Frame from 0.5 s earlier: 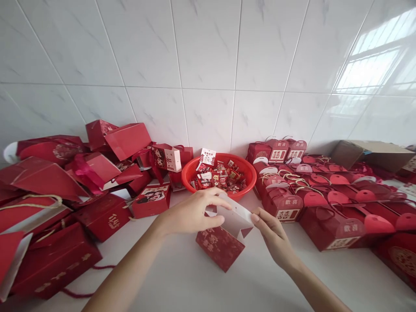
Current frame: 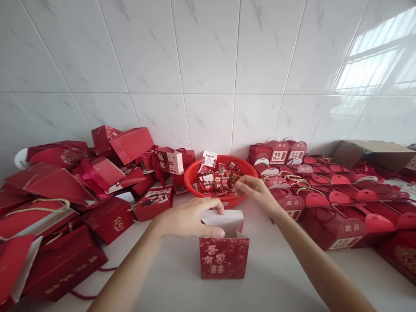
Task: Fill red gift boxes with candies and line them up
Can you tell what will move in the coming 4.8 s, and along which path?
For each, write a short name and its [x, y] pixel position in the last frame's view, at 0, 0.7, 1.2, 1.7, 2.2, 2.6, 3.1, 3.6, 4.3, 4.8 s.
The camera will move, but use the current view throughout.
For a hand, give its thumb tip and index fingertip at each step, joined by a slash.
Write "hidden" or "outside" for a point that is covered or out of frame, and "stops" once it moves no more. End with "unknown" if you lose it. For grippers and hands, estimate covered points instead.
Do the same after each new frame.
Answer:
open red gift box with floral print: [224, 250] [228, 249] [230, 232] stops
handful of red wrapped candy packets: hidden [219, 186] [228, 171] [236, 169] [234, 172] [232, 172] [228, 172] [234, 169] [232, 172] [230, 174]
left hand: [223, 236]/[221, 220] [225, 217]/[222, 220] [214, 181]/[211, 186] [216, 199]/[224, 188] [215, 200]/[221, 194] [217, 179]/[219, 177] [221, 185]/[220, 182] [217, 201]/[221, 195] [219, 197]/[222, 196] [224, 166]/[225, 170]
right hand: [235, 183]/[236, 190] [226, 184]/[231, 185] [232, 169]/[234, 172] [231, 172]/[233, 168] [231, 174]/[231, 172] [231, 174]/[231, 172] [226, 174]/[228, 171] [234, 169]/[237, 166] [230, 174]/[232, 167] [228, 171]/[230, 171]

